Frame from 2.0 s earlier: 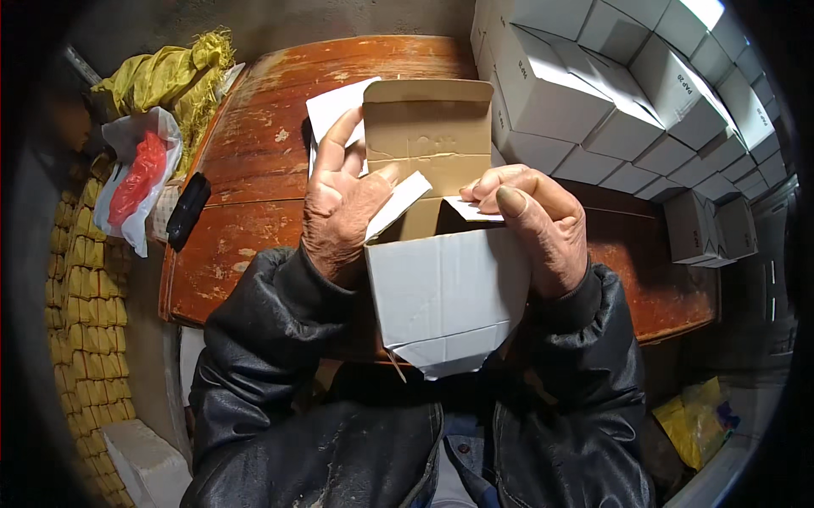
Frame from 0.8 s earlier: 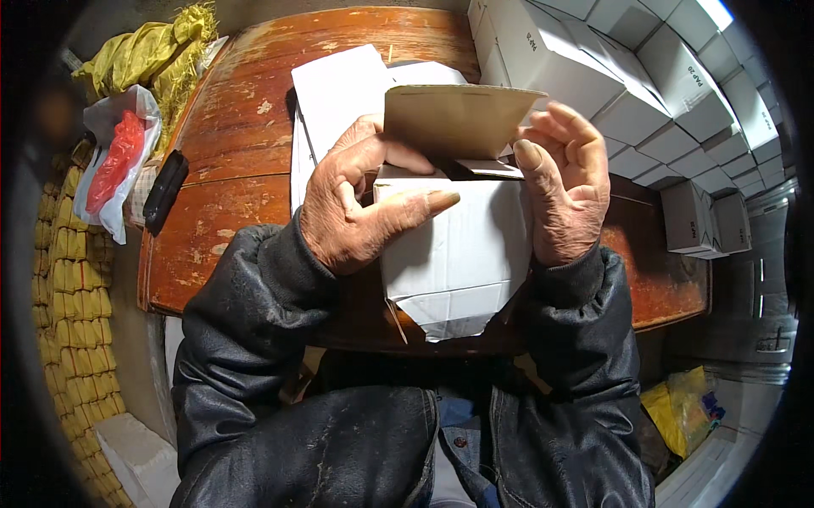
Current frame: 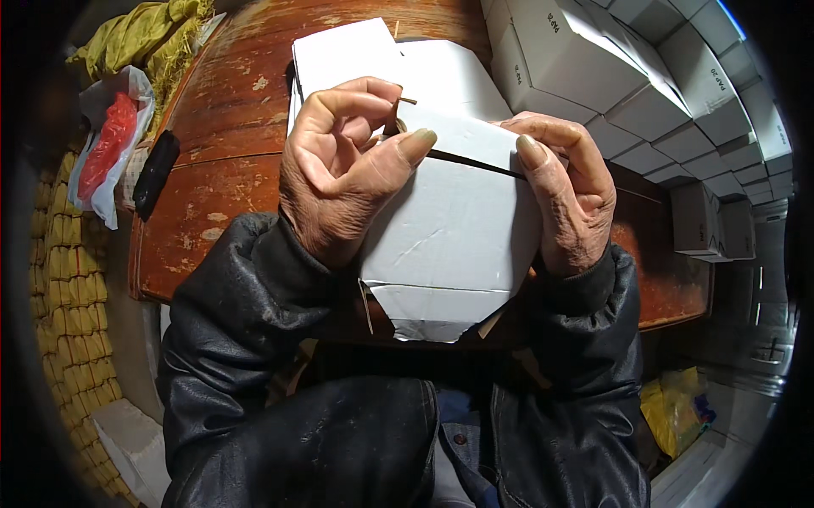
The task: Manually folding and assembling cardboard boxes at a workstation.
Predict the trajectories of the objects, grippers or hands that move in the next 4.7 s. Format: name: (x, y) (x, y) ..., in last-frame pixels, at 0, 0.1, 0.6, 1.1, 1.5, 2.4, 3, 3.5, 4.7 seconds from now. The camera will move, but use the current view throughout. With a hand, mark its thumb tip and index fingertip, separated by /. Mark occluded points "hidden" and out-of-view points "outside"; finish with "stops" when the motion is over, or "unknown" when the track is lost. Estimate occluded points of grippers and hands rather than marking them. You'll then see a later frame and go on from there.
white cardboard box: (450, 222) (450, 223) (448, 234) (453, 239) (455, 244) (483, 281) (508, 266) (523, 253) (511, 233)
left hand: (423, 151)/(383, 96) (423, 133)/(390, 81) (413, 144)/(434, 121) (411, 154)/(439, 166) (421, 122)/(425, 130) (415, 166)/(447, 159) (432, 151)/(441, 130) (425, 249)/(446, 82) (441, 206)/(459, 92)
right hand: (529, 148)/(518, 132) (528, 149)/(518, 134) (518, 167)/(512, 144) (539, 160)/(527, 180) (544, 196)/(516, 150) (527, 150)/(492, 149) (548, 142)/(540, 202) (682, 252)/(646, 179) (571, 239)/(614, 170)

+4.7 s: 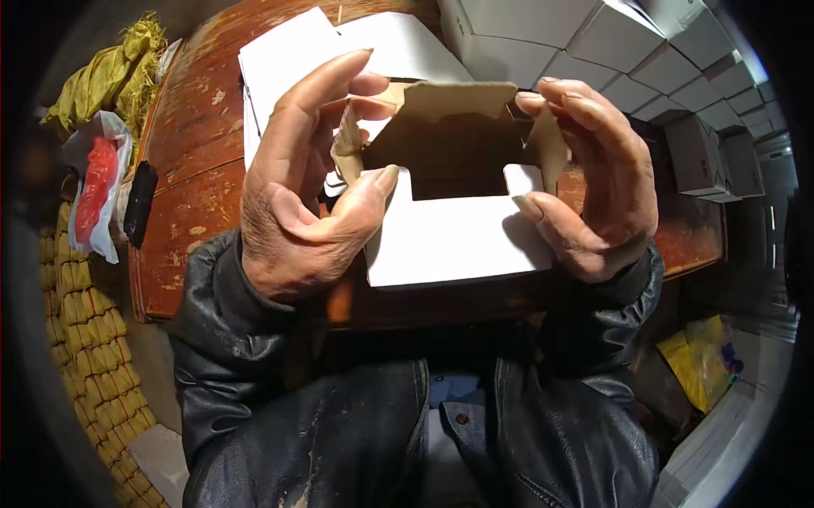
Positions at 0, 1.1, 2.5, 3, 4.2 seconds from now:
white cardboard box: (455, 190) (444, 198) (440, 231) stops
left hand: (377, 177)/(367, 55) (402, 182)/(402, 98) (361, 186)/(437, 135) (402, 203)/(447, 147) (421, 183)/(436, 128)
right hand: (540, 188)/(569, 97) (531, 209)/(525, 129) (502, 224)/(491, 162) (495, 211)/(489, 162) (545, 195)/(503, 166)

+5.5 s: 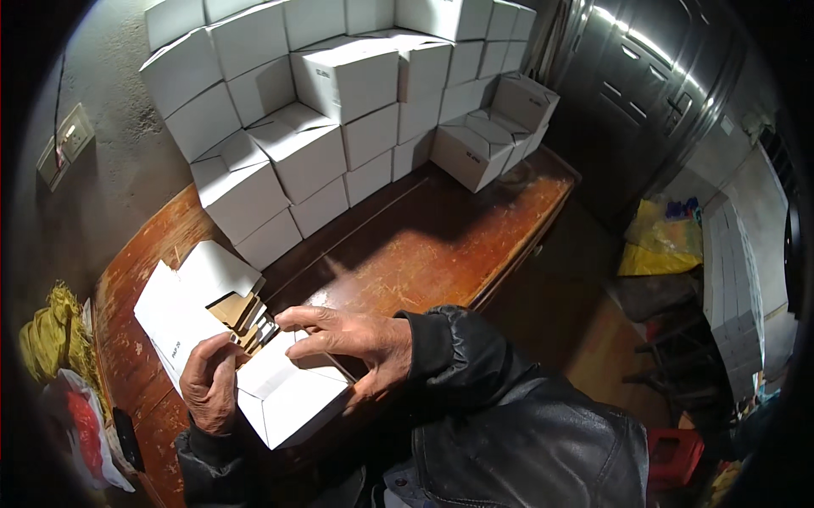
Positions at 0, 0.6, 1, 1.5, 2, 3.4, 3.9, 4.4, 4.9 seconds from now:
white cardboard box: (290, 387) (295, 387) (346, 318) (517, 119) (514, 107) (508, 107) (484, 117) stops
left hand: (228, 356)/(227, 338) (215, 352)/(214, 332) (222, 353)/(219, 334) (222, 353)/(219, 336) (224, 353)/(221, 334) (235, 363)/(234, 345) (198, 345)/(196, 323) (166, 321)/(141, 311) (180, 326)/(150, 312)
right hand: (354, 417)/(286, 354) (356, 416)/(293, 348) (405, 361)/(379, 265) (531, 137)/(553, 110) (523, 115)/(549, 98) (509, 126)/(533, 142) (508, 136)/(501, 137) (253, 302)/(250, 283) (245, 290)/(252, 270)

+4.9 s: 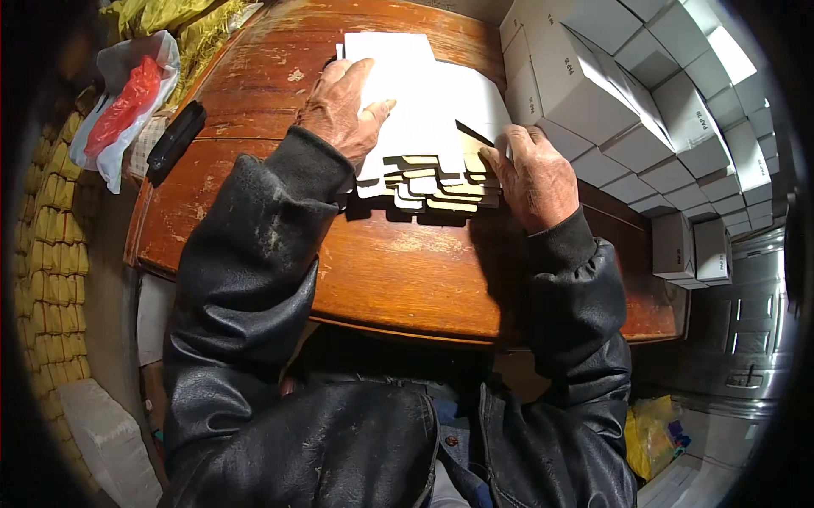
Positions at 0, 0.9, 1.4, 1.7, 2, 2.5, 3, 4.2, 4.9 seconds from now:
white cardboard box: (417, 102) (446, 64) (462, 55) (476, 65) (484, 98) (517, 125) (505, 135) (457, 107) (443, 120)
left hand: (387, 102)/(366, 60) (365, 74)/(364, 41) (345, 63)/(352, 34) (362, 71)/(375, 43) (447, 111)/(436, 57) (450, 219)/(447, 51) (497, 273)/(467, 74) (407, 55)/(434, 64) (422, 79)/(433, 50)
right hand: (492, 149)/(515, 143) (499, 151)/(538, 106) (546, 134)/(570, 103) (548, 140)/(578, 99) (516, 166)/(546, 105) (503, 204)/(579, 117) (526, 218)/(526, 195) (554, 165)/(637, 118) (543, 136)/(539, 94)

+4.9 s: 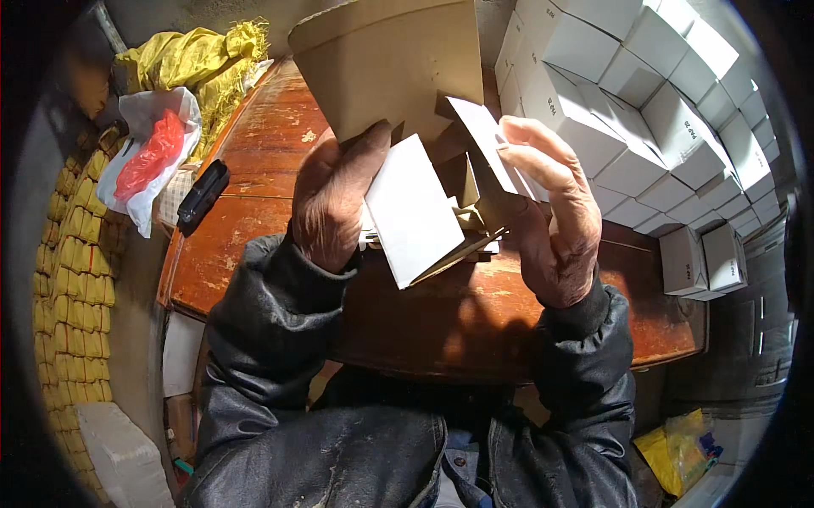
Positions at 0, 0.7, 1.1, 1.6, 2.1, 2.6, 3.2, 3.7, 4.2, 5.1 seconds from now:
white cardboard box: (432, 184) (438, 197) (446, 201) (462, 200) (463, 204) (460, 196) (457, 195) (453, 192) (453, 193) (447, 196)
left hand: (406, 156)/(417, 123) (404, 143)/(420, 127) (405, 156)/(420, 139) (425, 182)/(445, 137) (412, 180)/(441, 119) (374, 213)/(435, 146) (433, 235)/(456, 172) (415, 215)/(440, 159) (435, 229)/(429, 146) (429, 219)/(438, 161)
right hand: (523, 187)/(511, 152) (484, 222)/(483, 161) (504, 191)/(527, 123) (541, 198)/(528, 111) (559, 190)/(529, 116) (531, 190)/(531, 121) (529, 180)/(532, 119) (524, 163)/(518, 118) (516, 169)/(519, 118) (504, 170)/(512, 123)

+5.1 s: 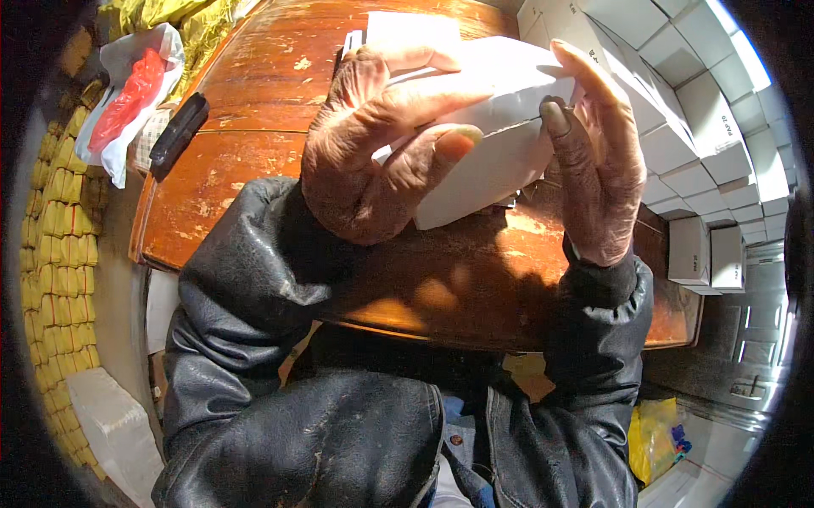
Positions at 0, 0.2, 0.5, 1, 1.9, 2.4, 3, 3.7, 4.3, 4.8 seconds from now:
white cardboard box: (477, 130) (472, 127) (468, 128) (467, 143) (466, 209) (473, 228) (484, 253) (485, 252) (501, 254) (533, 242)
left hand: (458, 155)/(471, 83) (452, 143)/(465, 76) (442, 132)/(451, 83) (387, 80)/(430, 46) (433, 107)/(464, 119) (463, 114)/(464, 120) (463, 119)/(462, 116) (470, 119)/(472, 114) (468, 126)/(479, 95) (495, 173)/(498, 126)
right hand: (547, 111)/(564, 59) (524, 129)/(554, 58) (511, 134)/(572, 53) (549, 124)/(576, 52) (558, 134)/(536, 121) (584, 151)/(537, 145) (581, 267)/(560, 187) (522, 323)/(568, 258) (550, 284)/(563, 262) (608, 217)/(606, 211)

